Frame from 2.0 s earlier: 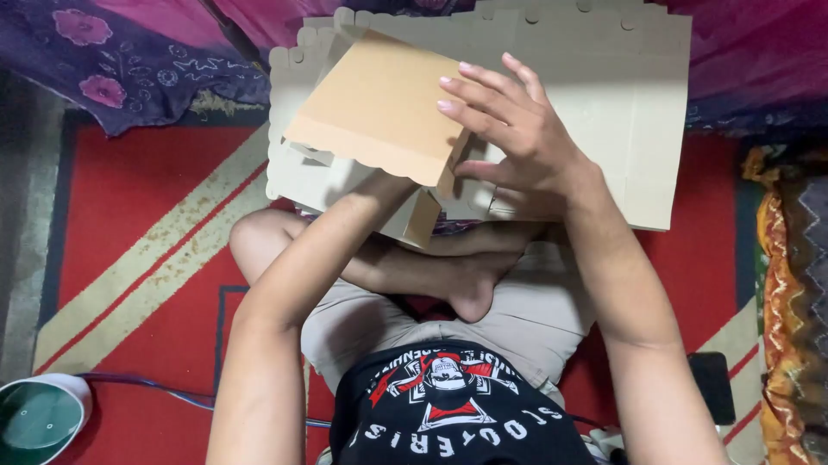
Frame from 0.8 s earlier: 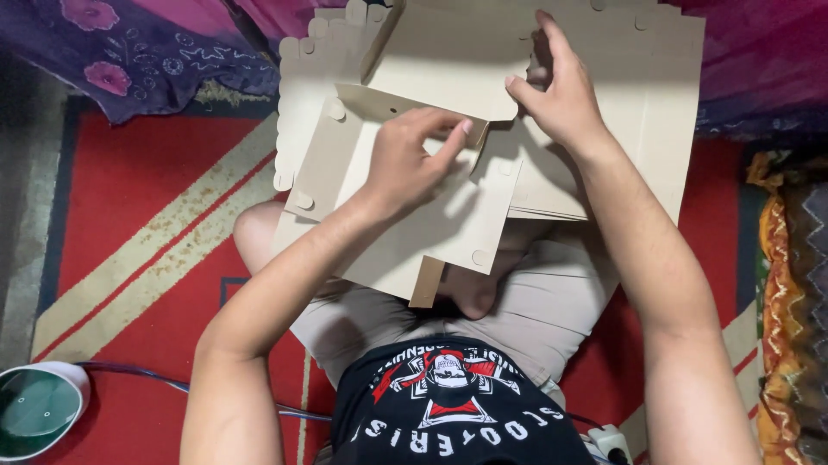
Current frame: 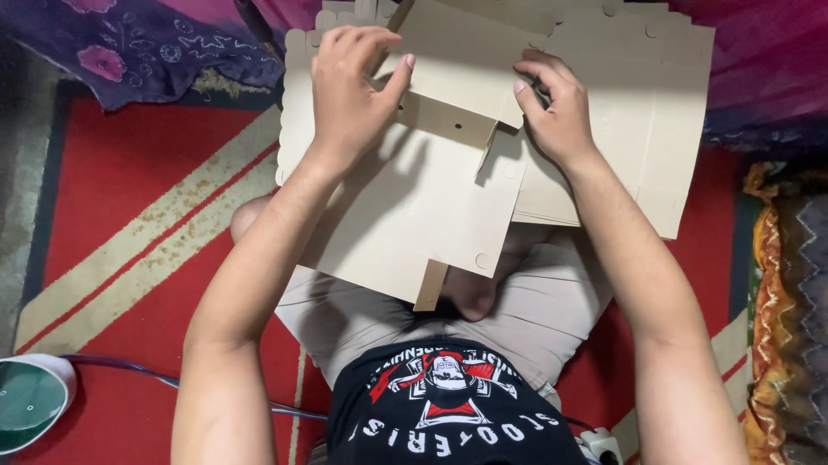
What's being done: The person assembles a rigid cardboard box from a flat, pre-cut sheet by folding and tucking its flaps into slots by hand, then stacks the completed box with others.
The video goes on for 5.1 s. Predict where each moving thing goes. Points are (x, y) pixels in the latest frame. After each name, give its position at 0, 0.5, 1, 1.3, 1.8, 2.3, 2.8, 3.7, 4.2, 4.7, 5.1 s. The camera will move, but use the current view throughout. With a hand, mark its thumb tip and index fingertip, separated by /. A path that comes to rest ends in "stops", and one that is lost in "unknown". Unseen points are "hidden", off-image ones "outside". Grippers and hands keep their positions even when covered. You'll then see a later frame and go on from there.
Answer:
brown cardboard box with scalloped lid: (427, 155) (427, 155) (418, 159) (416, 167) (423, 165) (430, 161) (427, 159) (448, 123) (477, 81) (489, 82) (474, 78)
left hand: (409, 59)/(399, 47) (439, 82)/(431, 71) (428, 95)/(409, 73) (462, 136)/(453, 104) (444, 126)/(439, 109) (457, 117)/(447, 106) (418, 112)/(416, 111) (367, 44)/(329, 3) (327, 66)/(330, 47) (363, 110)/(346, 66) (341, 109)/(341, 109)
right hand: (519, 84)/(514, 69) (521, 76)/(514, 68) (514, 83)/(510, 72) (511, 95)/(507, 72) (478, 169)/(476, 120) (474, 156)/(491, 112) (489, 136)/(482, 121) (536, 42)/(548, 33) outside outside (637, 30)/(680, 9)

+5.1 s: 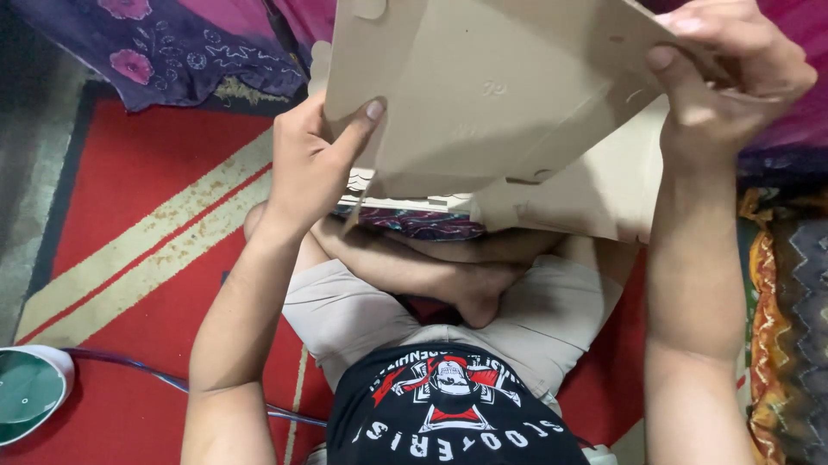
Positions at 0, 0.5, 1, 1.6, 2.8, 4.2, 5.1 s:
brown cardboard box with scalloped lid: (498, 84) (419, 140) (429, 156) (417, 142) (393, 148) stops
left hand: (376, 106)/(374, 107) (341, 155)/(326, 135) (472, 101)/(446, 115) (471, 112)/(464, 128) (466, 138)/(468, 133) (466, 139)/(470, 134) (467, 140)/(467, 141)
right hand: (645, 48)/(683, 32) (526, 127)/(532, 95) (499, 156)/(502, 135) (488, 168)/(500, 132) (484, 133)/(493, 118) stops

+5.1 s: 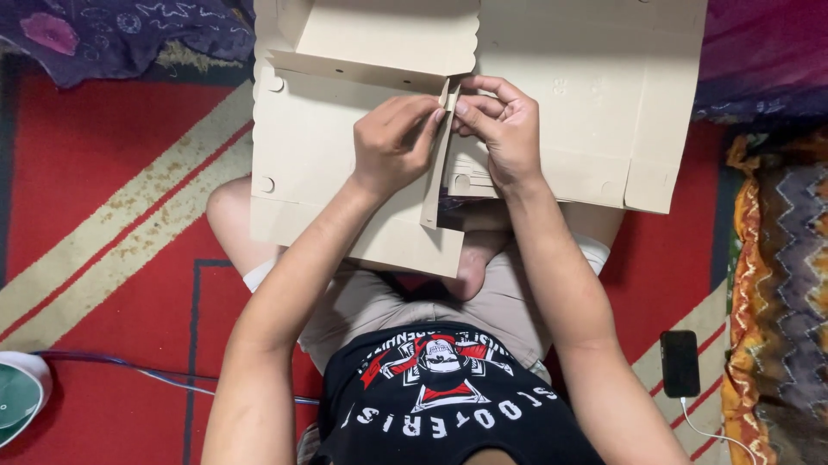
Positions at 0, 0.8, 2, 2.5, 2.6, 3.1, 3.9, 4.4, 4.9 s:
brown cardboard box with scalloped lid: (356, 119) (359, 120) (361, 116) (359, 115) (358, 113) (366, 121) (373, 117) (395, 112) (453, 111)
left hand: (439, 109)/(439, 110) (443, 93)/(437, 98) (442, 90)/(440, 101) (440, 94)/(436, 102) (438, 94)/(432, 106) (276, 66)/(245, 19) (287, 62)/(287, 65) (288, 68)/(279, 52) (369, 118)/(357, 123)
right hand: (455, 103)/(464, 84) (456, 107)/(464, 82) (450, 112)/(447, 93) (451, 109)/(446, 97) (458, 101)/(452, 96) (455, 101)/(460, 90) (450, 109)/(469, 68) (486, 85)/(497, 38) (526, 49)/(512, 12)

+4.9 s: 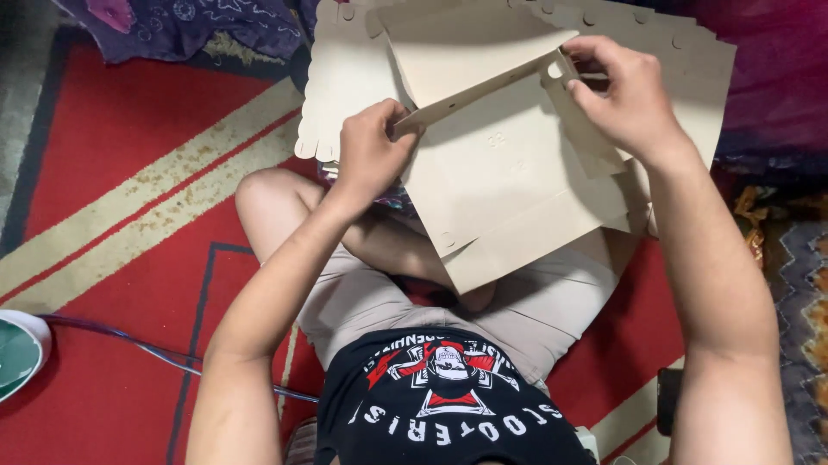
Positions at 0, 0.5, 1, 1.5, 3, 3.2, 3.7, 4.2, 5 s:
brown cardboard box with scalloped lid: (498, 129) (514, 132) (528, 133) (524, 139) (504, 131) (505, 130) (502, 131) stops
left hand: (417, 126)/(405, 130) (435, 149)/(428, 126) (422, 189)/(410, 176) (414, 170)/(412, 170) (431, 140)/(426, 153) (434, 141)/(429, 153) (417, 139)/(425, 144) (419, 139)/(416, 135) (426, 137)/(419, 137)
right hand: (574, 82)/(567, 47) (444, 137)/(423, 120) (452, 137)/(437, 140) (450, 136)/(439, 143) (443, 141)/(434, 131) (443, 142)/(435, 128) (441, 136)/(435, 124) (438, 143)/(433, 129) (440, 147)/(427, 145)

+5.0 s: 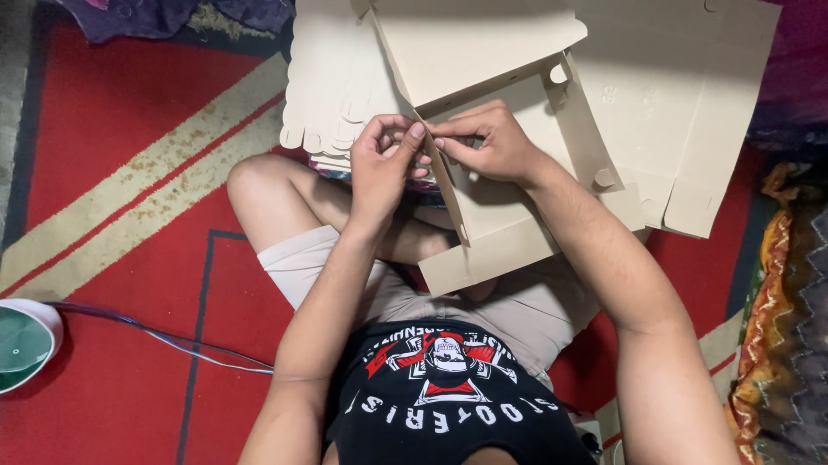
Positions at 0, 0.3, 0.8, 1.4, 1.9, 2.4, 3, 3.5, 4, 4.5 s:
brown cardboard box with scalloped lid: (498, 116) (500, 115) (499, 115) (500, 117) (495, 115) (496, 117) (494, 118) (482, 120) (445, 115) (434, 116)
left hand: (420, 125)/(413, 124) (419, 125)/(413, 124) (418, 124)/(413, 124) (417, 124)/(414, 123) (417, 123)/(413, 124) (418, 122)/(414, 127) (422, 130)/(412, 154) (399, 122)/(388, 143) (461, 214)/(440, 187) (529, 254)/(525, 242)
right hand: (435, 136)/(420, 135) (442, 131)/(423, 128) (439, 136)/(428, 139) (445, 142)/(418, 134) (447, 143)/(417, 133) (445, 144)/(427, 143) (444, 139)/(427, 141) (445, 155)/(428, 144) (537, 210)/(541, 189) (527, 195)/(532, 174)

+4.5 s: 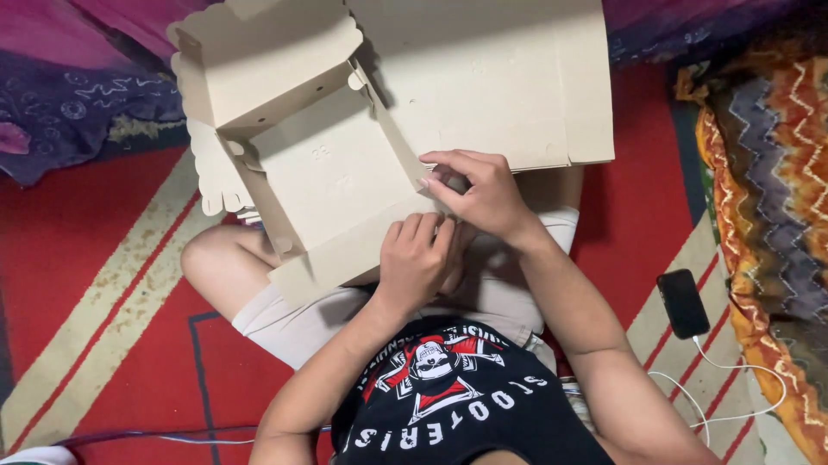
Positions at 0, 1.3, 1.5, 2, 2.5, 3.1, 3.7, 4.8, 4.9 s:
left hand: (456, 232)/(448, 222) (390, 193)/(398, 195) (389, 189)/(399, 192) (390, 183)/(399, 189) (391, 190)/(402, 188) (400, 195)/(402, 191) (396, 190)/(402, 187) (386, 194)/(372, 176) (358, 199)/(340, 183)
right hand: (427, 180)/(420, 160) (422, 189)/(416, 192) (421, 186)/(416, 192) (420, 181)/(412, 187) (419, 181)/(416, 186) (407, 186)/(407, 189) (415, 186)/(415, 186) (412, 190)/(412, 182) (410, 186)/(412, 177)

